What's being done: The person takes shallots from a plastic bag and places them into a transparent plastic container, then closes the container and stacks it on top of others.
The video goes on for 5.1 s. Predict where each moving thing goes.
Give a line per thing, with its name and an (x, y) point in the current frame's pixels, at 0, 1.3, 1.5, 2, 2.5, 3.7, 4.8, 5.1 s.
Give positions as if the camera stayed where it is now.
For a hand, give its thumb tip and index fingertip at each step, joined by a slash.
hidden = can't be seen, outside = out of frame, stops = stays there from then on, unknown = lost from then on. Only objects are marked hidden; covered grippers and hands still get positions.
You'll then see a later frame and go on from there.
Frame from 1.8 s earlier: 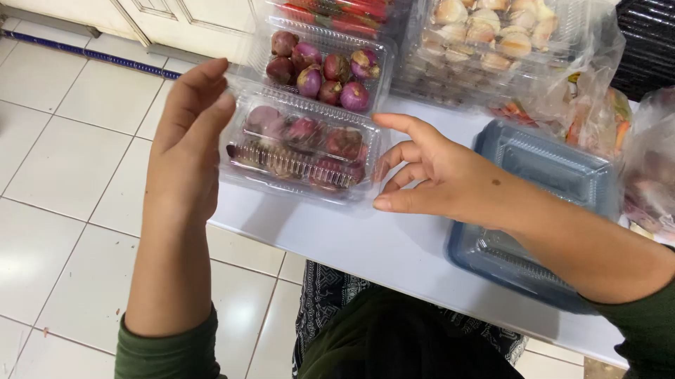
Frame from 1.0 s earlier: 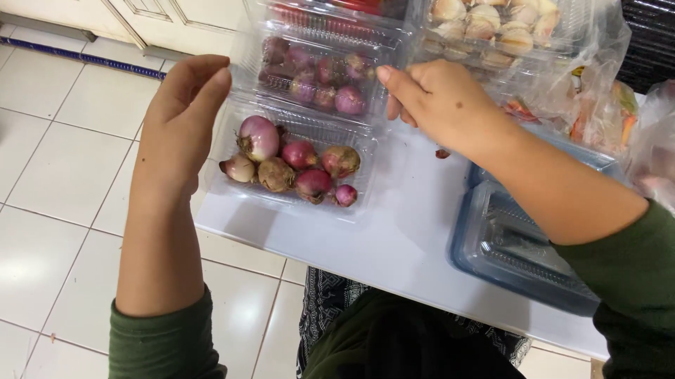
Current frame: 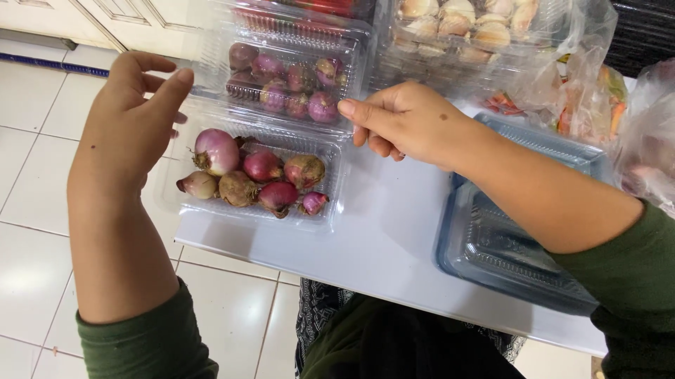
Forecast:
translucent plastic bag of shallots: (648, 142) (648, 142) (648, 142) (662, 157) outside outside outside outside
left hand: (184, 73)/(176, 74) (539, 173)/(544, 179) (531, 177)/(538, 181) (532, 177)/(537, 181) (535, 178)/(539, 181) outside outside outside
right hand: (343, 107)/(361, 146) outside outside outside outside outside outside outside

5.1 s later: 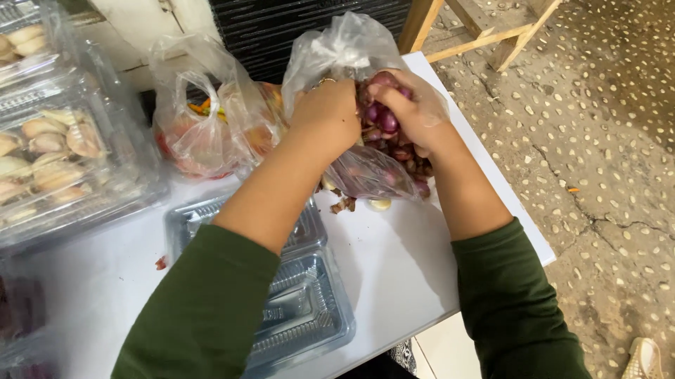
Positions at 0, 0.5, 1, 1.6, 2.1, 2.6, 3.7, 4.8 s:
translucent plastic bag of shallots: (359, 111) (372, 112) stops
round red shallot: hidden (269, 216) (211, 331) (226, 332) (222, 324) (222, 324) (224, 324) (193, 311)
small pink-red shallot: hidden (309, 239) (219, 355) (214, 360) (222, 256) (194, 267) (199, 258) (131, 378)
large brownish-purple shallot: hidden (298, 188) (215, 335) (218, 340) (217, 252) (221, 237) stops
left hand: (349, 114)/(358, 113) (263, 245)/(255, 237) (195, 370)/(187, 338) (183, 357)/(189, 337) (183, 267)/(187, 253) (186, 268)/(200, 250) (216, 348)/(210, 324) (182, 327)/(179, 311)
right hand: (375, 85)/(371, 86) (302, 202)/(277, 189) (225, 351)/(194, 320) (225, 356)/(201, 328) (223, 274)/(208, 236) (239, 258)/(213, 231) (239, 258)/(223, 240) (194, 365)/(176, 360)

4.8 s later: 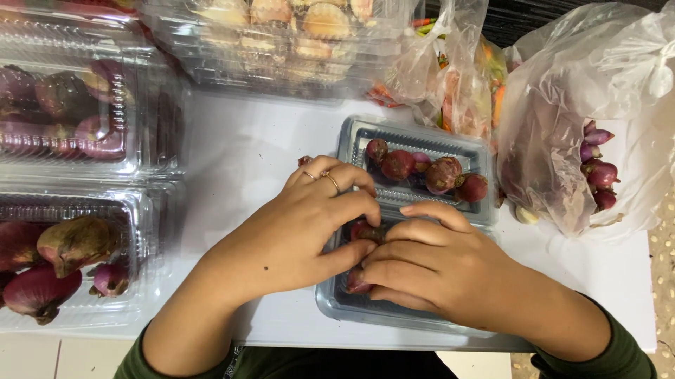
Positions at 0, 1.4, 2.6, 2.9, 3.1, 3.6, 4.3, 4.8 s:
round red shallot: (362, 232) (367, 240) hidden hidden hidden hidden (365, 247) hidden
large brownish-purple shallot: (443, 175) (398, 286) (393, 289) (399, 291) (395, 290) (392, 289) stops
round red shallot: (471, 187) (471, 187) (450, 163) (411, 245) (398, 243) (394, 255) (393, 251) (393, 246)
round red shallot: (398, 165) (398, 165) (398, 165) (398, 165) (398, 165) (397, 168) (429, 254) (424, 256)
left hand: (367, 245)/(370, 228) (394, 271)/(389, 236) (393, 302)/(399, 289) (400, 289)/(399, 292) (399, 292)/(393, 283) (397, 296)/(402, 264) (402, 299)/(408, 252) (410, 310)/(421, 272)
right hand: (369, 289)/(355, 274) (416, 307)/(400, 277) (451, 182)/(445, 145) (425, 263)/(407, 245) (420, 265)/(406, 249) (407, 192)/(394, 150) (432, 266)/(424, 250) (449, 227)/(422, 198)

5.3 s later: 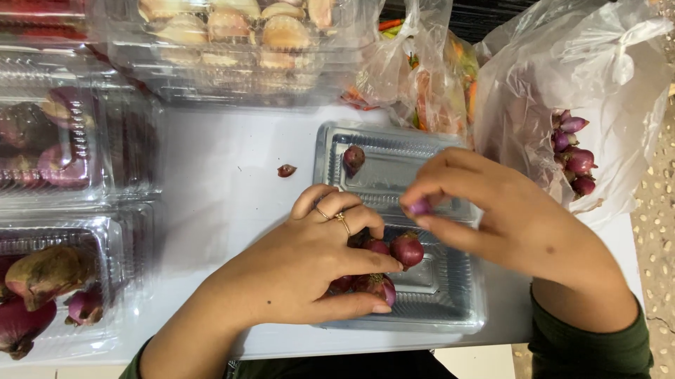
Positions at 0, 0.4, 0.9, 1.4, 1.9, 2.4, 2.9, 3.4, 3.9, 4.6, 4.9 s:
small light purple shallot: (418, 206) (404, 292) (409, 302) stops
rough brown shallot: hidden hidden hidden hidden hidden hidden hidden (529, 278) (454, 303) stops
left hand: (387, 305)/(398, 275) (387, 305)/(397, 271) (391, 320)/(398, 282) (386, 272)/(385, 248) (477, 326)/(435, 278) (579, 217)/(588, 207) (549, 153)/(537, 154) (529, 297)/(529, 264) (452, 312)/(454, 310) (460, 334)/(456, 306) (443, 308)/(451, 286)
right hand: (420, 222)/(402, 210) (417, 313)/(422, 303) (430, 288)/(441, 292) (355, 176)/(347, 171) (442, 279)/(443, 267) (616, 207)/(598, 168) (566, 178)/(562, 169) (582, 317)/(552, 272) (489, 320)/(453, 301) (477, 283)/(463, 269) (468, 299)/(464, 267)

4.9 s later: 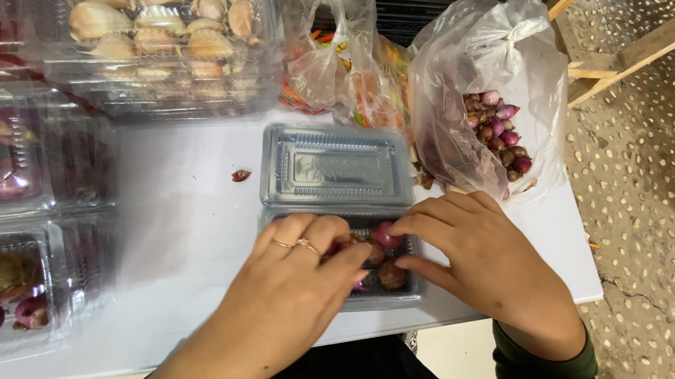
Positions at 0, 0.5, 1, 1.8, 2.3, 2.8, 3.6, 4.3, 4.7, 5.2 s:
round red shallot: (351, 247) (351, 247) (356, 250) (364, 255) hidden hidden (361, 252) stops
small dark red shallot: hidden (373, 252) (374, 252) (384, 236) hidden hidden hidden hidden hidden hidden
left hand: (363, 268)/(368, 247) (286, 238)/(291, 216) (360, 265)/(351, 261) (357, 258)/(365, 250) (429, 294)/(417, 267) (451, 175)/(440, 166) (293, 156)/(289, 136) (270, 151)/(260, 120) stops
right hand: (398, 265)/(391, 235) (389, 284)/(386, 235) (381, 262)/(370, 242) (390, 250)/(384, 238) (508, 142)/(502, 119) (491, 144)/(486, 129) (386, 150)/(389, 130) (389, 145)/(384, 123) stops

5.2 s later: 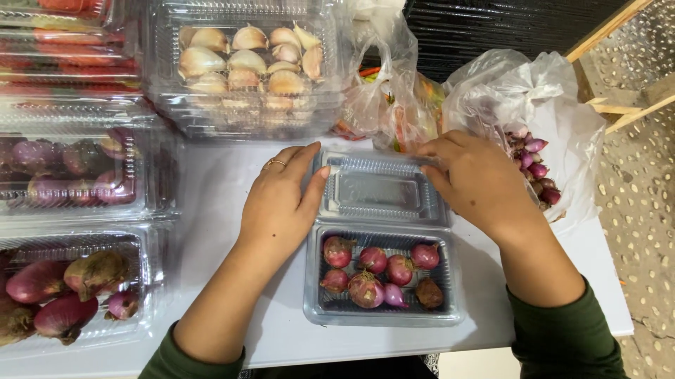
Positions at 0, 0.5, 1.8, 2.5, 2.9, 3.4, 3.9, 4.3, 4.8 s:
clear clamshell container for small shallots: (383, 232) (383, 237) (382, 271) (399, 261) (425, 224) (296, 238) (103, 320) outside (24, 165)
round red shallot: (337, 252) (337, 252) (337, 251) (354, 231) (379, 176) hidden hidden hidden hidden
small pink-red shallot: (334, 280) (334, 280) (334, 279) (347, 259) (366, 204) hidden hidden hidden hidden
large brownish-purple shallot: (366, 290) (366, 290) (364, 286) (378, 274) hidden hidden hidden outside outside
round red shallot: (372, 260) (372, 260) (378, 259) (399, 250) hidden hidden hidden hidden hidden
round red shallot: (400, 270) (400, 270) (404, 266) (428, 261) hidden hidden hidden hidden hidden
small light purple shallot: (393, 296) (393, 296) (394, 293) (408, 282) (352, 283) (254, 284) (73, 285) outside (4, 143)
rough brown shallot: (428, 293) (428, 293) (431, 289) (444, 288) hidden hidden hidden hidden hidden
glossy magenta shallot: (425, 256) (425, 256) hidden (453, 256) hidden hidden hidden hidden hidden
left hand: (323, 171)/(317, 145) (281, 157)/(336, 153) (338, 192)/(331, 219) (321, 188)/(334, 194) (309, 234)/(300, 178) outside/(217, 210) outside/(17, 253) outside outside
right hand: (426, 168)/(421, 153) (470, 178)/(473, 167) (397, 280)/(409, 240) (421, 239)/(396, 219) (450, 202)/(417, 182) (356, 229)/(327, 204) (231, 224)/(236, 174) (114, 216)/(132, 143) (138, 191)/(138, 148)

